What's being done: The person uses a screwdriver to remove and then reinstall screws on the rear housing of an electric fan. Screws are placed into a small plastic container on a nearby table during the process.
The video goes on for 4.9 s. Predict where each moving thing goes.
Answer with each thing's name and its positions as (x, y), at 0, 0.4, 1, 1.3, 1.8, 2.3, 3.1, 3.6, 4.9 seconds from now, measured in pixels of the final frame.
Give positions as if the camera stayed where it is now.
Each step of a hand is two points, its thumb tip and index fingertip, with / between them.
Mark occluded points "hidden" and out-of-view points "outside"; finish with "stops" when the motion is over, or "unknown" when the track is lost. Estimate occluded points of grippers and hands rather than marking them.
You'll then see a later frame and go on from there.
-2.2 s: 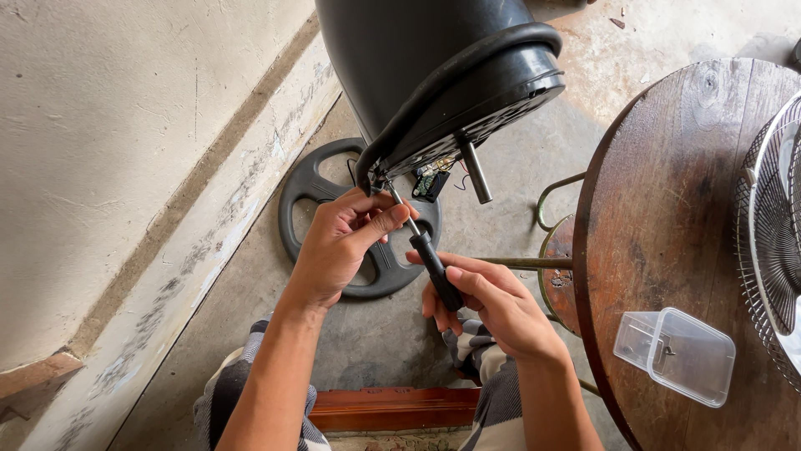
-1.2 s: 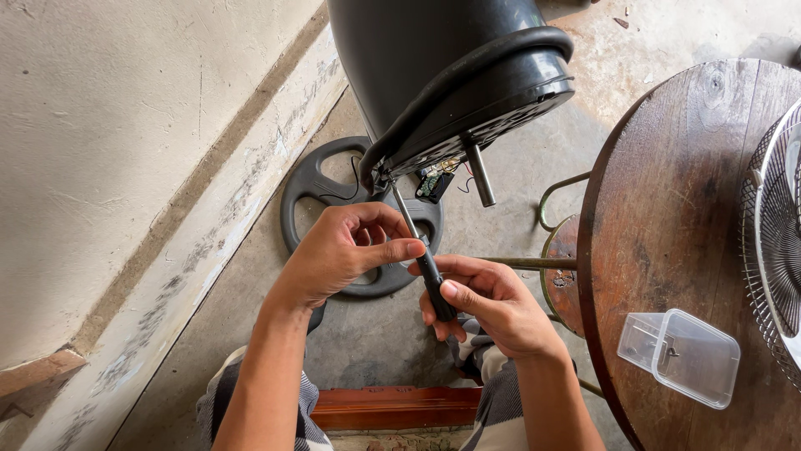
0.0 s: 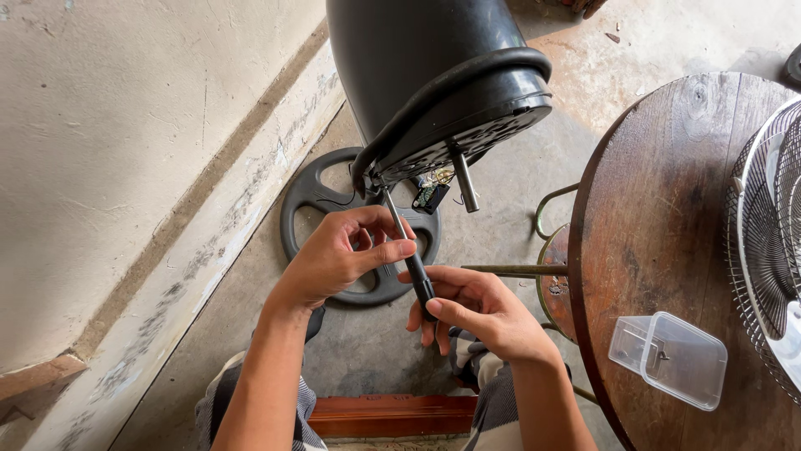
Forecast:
left hand: (413, 252)/(408, 247) (413, 250)/(409, 246) (411, 251)/(411, 246) (409, 256)/(405, 247) (411, 249)/(403, 254) (409, 247)/(407, 248) (412, 259)/(402, 263) (411, 255)/(399, 261) (412, 261)/(398, 269)
right hand: (431, 301)/(408, 277) (430, 303)/(409, 277) (429, 303)/(408, 278) (420, 305)/(401, 281) (422, 303)/(404, 279) (430, 293)/(402, 276) (430, 298)/(406, 282) (427, 302)/(406, 284) (427, 303)/(400, 301)

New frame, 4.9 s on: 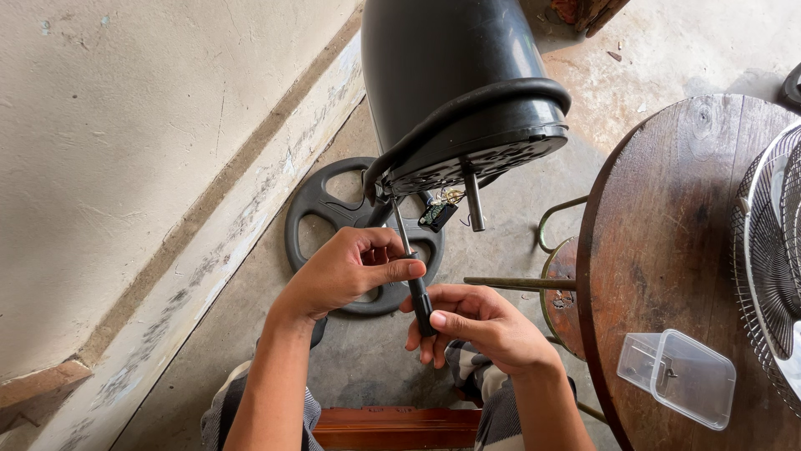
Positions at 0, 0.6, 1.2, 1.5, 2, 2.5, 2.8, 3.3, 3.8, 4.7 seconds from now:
left hand: (419, 271)/(404, 278) (422, 273)/(401, 279) (389, 234)/(388, 225) (372, 206)/(380, 190) (377, 212)/(385, 211) (399, 241)/(393, 204) (416, 259)/(397, 194) (420, 267)/(398, 195) (415, 264)/(397, 191) (415, 259)/(390, 193)
right hand: (433, 313)/(406, 310) (431, 312)/(405, 307) (431, 313)/(407, 306) (430, 312)/(406, 305) (433, 313)/(410, 308) (433, 317)/(423, 307) (429, 317)/(425, 299) (428, 319)/(428, 296) (426, 320)/(423, 298) (433, 309)/(416, 298)

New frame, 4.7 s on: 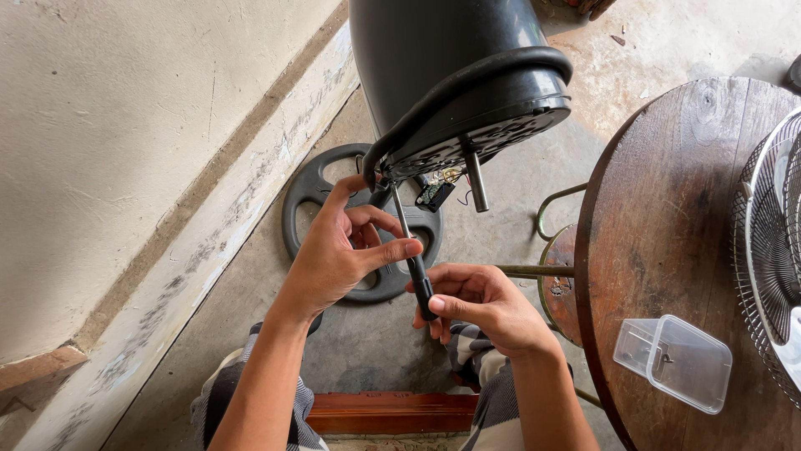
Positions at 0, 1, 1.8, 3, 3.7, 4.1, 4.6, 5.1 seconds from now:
left hand: (413, 249)/(388, 181) (420, 251)/(420, 241) (409, 235)/(409, 230) (415, 242)/(414, 237) (412, 231)/(411, 231) (385, 199)/(407, 219) (379, 190)/(378, 172) (392, 197)/(385, 199)

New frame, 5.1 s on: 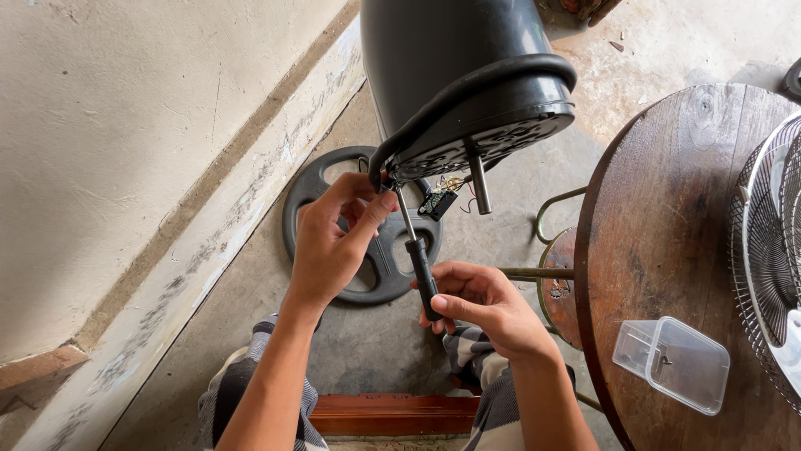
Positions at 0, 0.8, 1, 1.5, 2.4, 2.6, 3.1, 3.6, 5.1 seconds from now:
left hand: (394, 200)/(387, 202) (417, 235)/(385, 189) (423, 246)/(384, 190) (423, 252)/(382, 193) (411, 227)/(395, 216) (411, 228)/(410, 232) (412, 224)/(412, 231) (427, 260)/(407, 250) (424, 240)/(420, 241)
right hand: (434, 300)/(420, 289) (442, 298)/(435, 281) (441, 298)/(433, 280) (437, 298)/(429, 281) (442, 295)/(425, 292) (440, 295)/(424, 292) (438, 299)/(423, 290) (436, 300)/(427, 291) (438, 293)/(423, 285)

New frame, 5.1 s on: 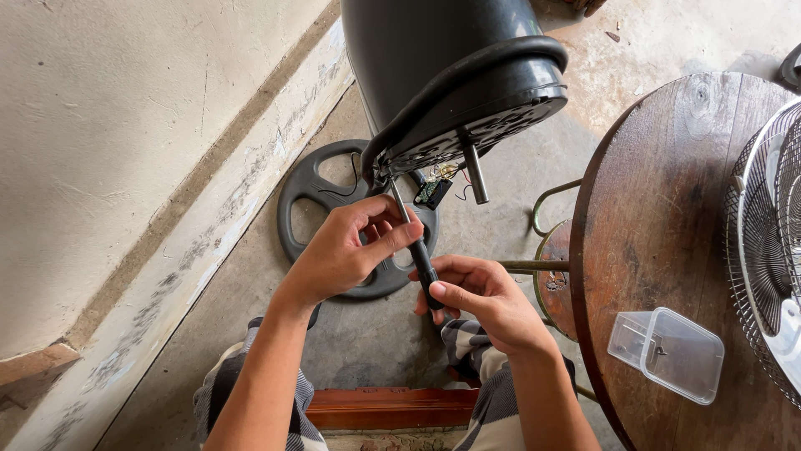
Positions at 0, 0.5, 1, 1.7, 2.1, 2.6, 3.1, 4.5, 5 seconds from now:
black-handled screwdriver: (419, 253) (417, 249) (415, 247) (419, 250) (431, 250) (445, 247) (443, 240) (439, 247) (436, 248)
left hand: (419, 234)/(416, 234) (377, 190)/(411, 221) (381, 185)/(379, 194) (383, 185)/(376, 200) (399, 197)/(384, 211) (405, 213)/(407, 186) (429, 218)/(405, 180) (431, 244)/(412, 170) (430, 247)/(409, 167)
right hand: (434, 287)/(419, 279) (433, 284)/(421, 279) (432, 284)/(422, 277) (433, 287)/(421, 281) (443, 284)/(434, 273) (455, 283)/(453, 263) (453, 276)/(460, 256) (457, 287)/(448, 273) (450, 292)/(444, 274)

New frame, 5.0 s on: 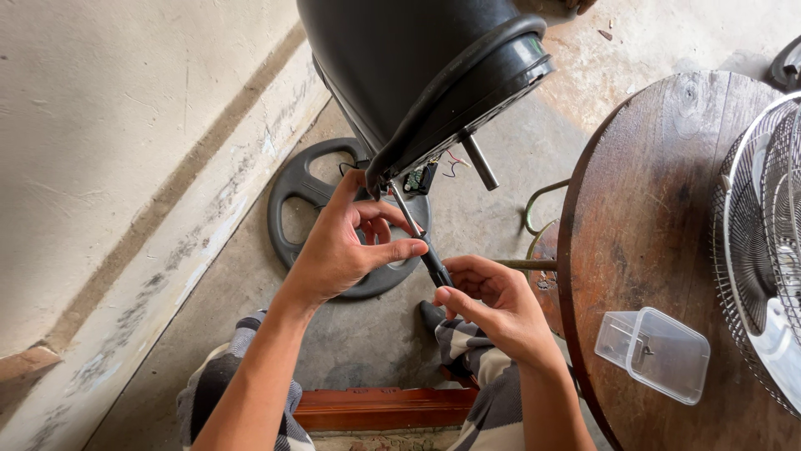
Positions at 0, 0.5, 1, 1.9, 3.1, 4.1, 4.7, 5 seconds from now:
left hand: (420, 248)/(398, 168) (425, 244)/(411, 219) (424, 254)/(420, 235) (384, 205)/(401, 218) (419, 247)/(416, 236) stops
right hand: (441, 293)/(436, 275) (435, 294)/(436, 272) (438, 294)/(433, 272) (437, 287)/(432, 270) (440, 280)/(423, 283) (443, 276)/(419, 295) (437, 281)/(421, 295) (441, 277)/(415, 293)

